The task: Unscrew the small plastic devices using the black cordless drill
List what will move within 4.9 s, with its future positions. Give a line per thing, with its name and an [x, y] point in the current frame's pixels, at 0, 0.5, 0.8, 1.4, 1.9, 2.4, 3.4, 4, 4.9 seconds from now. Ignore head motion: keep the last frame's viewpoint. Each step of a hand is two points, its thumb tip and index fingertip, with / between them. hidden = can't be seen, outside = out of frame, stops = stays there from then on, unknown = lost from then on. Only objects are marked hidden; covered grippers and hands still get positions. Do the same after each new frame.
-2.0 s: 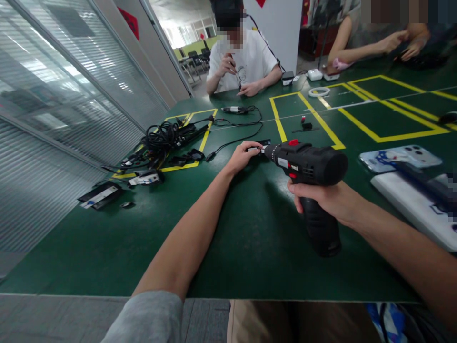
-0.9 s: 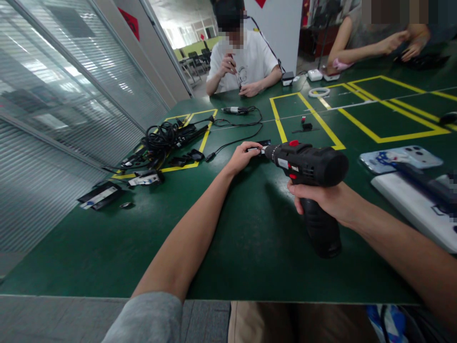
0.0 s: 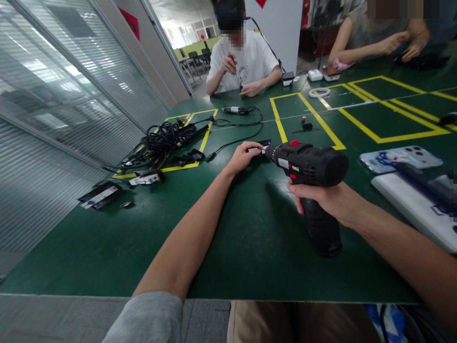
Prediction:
black cordless drill: [314, 179] [311, 179] [304, 181] [299, 173] [308, 167] [307, 169] [315, 173] [310, 174] [307, 175]
right hand: [286, 190]/[288, 193] [284, 190]/[285, 193] [281, 195]/[284, 195] [277, 188]/[281, 186] [284, 181]/[286, 181] [284, 181]/[285, 182] [294, 184]/[290, 183] [287, 187]/[288, 187] [280, 188]/[283, 188]

